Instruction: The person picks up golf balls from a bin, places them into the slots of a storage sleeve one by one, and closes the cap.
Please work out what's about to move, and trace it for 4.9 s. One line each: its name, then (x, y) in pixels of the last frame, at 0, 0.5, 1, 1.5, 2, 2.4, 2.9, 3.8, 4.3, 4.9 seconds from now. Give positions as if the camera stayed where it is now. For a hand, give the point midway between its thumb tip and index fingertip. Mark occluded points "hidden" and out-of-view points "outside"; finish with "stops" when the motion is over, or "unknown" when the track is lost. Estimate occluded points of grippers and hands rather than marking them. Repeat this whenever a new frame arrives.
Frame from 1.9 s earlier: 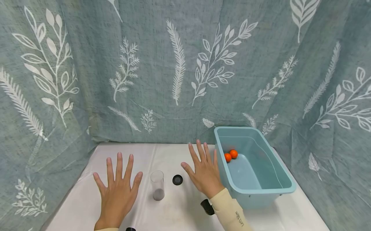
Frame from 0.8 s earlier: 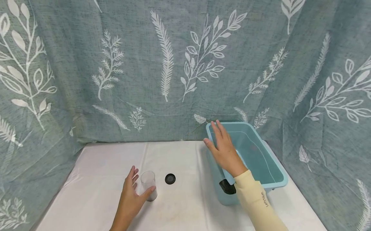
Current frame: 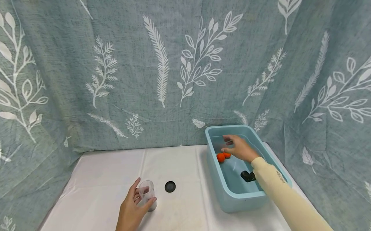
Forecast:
clear plastic storage sleeve: (148, 195) (148, 195) (148, 195) (148, 195) (148, 195) (148, 195) (150, 194) (149, 192) (150, 189) (151, 187)
blue golf ball: hidden hidden hidden hidden hidden (218, 150) (219, 148) (208, 131) (174, 143) (157, 167)
right hand: (214, 142) (211, 156) (206, 156) (206, 153) (205, 151) (208, 150) (211, 147) (201, 131) (167, 144) (150, 165)

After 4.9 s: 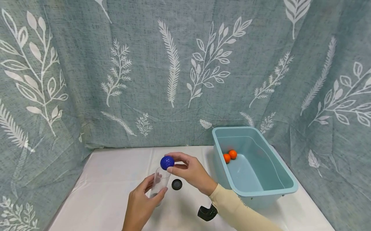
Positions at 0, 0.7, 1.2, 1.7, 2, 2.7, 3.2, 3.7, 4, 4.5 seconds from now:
clear plastic storage sleeve: (160, 183) (159, 184) (160, 186) (163, 188) (164, 189) (163, 190) (159, 191) stops
blue golf ball: (167, 163) (159, 183) (157, 195) (159, 197) (160, 198) (159, 199) (156, 199) stops
orange golf ball: (227, 158) (227, 158) (227, 158) (227, 158) (227, 158) (227, 158) (227, 158) (227, 156) (227, 156) (227, 151)
left hand: (156, 178) (155, 179) (157, 180) (160, 183) (160, 184) (159, 186) (156, 186) stops
right hand: (160, 161) (157, 168) (168, 158) (196, 136) (213, 131) (219, 145) (217, 153) (216, 156) (216, 156) (218, 151)

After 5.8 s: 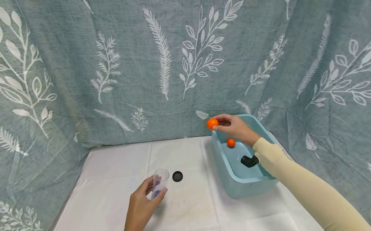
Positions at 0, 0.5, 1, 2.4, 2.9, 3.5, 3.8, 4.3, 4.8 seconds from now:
orange golf ball: (213, 124) (191, 136) (177, 152) (165, 185) (167, 187) (166, 188) (166, 188) (163, 187) (160, 184)
left hand: (156, 180) (157, 179) (160, 178) (161, 179) (163, 180) (163, 180) (162, 181) (160, 181) (158, 178)
right hand: (204, 124) (183, 135) (170, 151) (169, 157) (193, 134) (219, 123) (221, 128) (222, 140) (222, 142)

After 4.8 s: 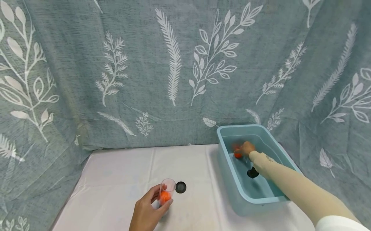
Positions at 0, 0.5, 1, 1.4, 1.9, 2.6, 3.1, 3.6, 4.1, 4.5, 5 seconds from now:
clear plastic storage sleeve: (166, 194) (163, 194) (165, 195) (168, 195) (168, 196) (172, 194) (173, 196) (170, 197) (168, 199) (169, 203) (168, 205)
orange golf ball: (238, 154) (235, 153) (237, 152) (238, 150) (239, 144) (198, 167) (180, 186) (175, 191) (169, 196) (169, 200) (167, 202)
left hand: (162, 189) (159, 189) (160, 190) (164, 190) (165, 191) (167, 190) (169, 190) (166, 190) (163, 192) (164, 195) (162, 197)
right hand: (229, 151) (228, 153) (226, 151) (227, 147) (225, 139) (186, 160) (170, 176) (166, 181) (167, 183) (171, 183) (172, 184)

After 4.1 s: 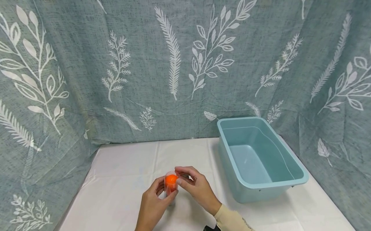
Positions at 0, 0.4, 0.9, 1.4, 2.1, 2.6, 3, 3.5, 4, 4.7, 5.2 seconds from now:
black round cap: (183, 177) (183, 177) (183, 177) (183, 177) (183, 178) (182, 178) (182, 181) (184, 179) (183, 175) (171, 176) (167, 183)
orange golf ball: (171, 181) (171, 186) (169, 187) (169, 187) (169, 187) (169, 186) (169, 186) (169, 187) (168, 187) (168, 188) (166, 191)
right hand: (169, 172) (173, 172) (175, 174) (178, 171) (176, 176) (175, 176) (174, 178) (176, 177) (175, 170) (164, 174) (158, 182)

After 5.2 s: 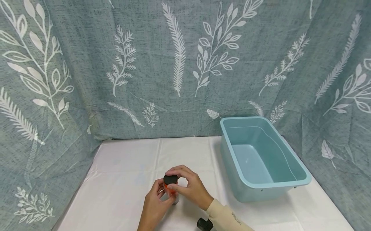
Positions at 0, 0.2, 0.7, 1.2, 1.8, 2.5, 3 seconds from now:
left hand: (167, 183) (166, 183) (165, 181) (160, 176) stops
right hand: (161, 178) (162, 179) (161, 179) (162, 178) (165, 175) (165, 171) (165, 171)

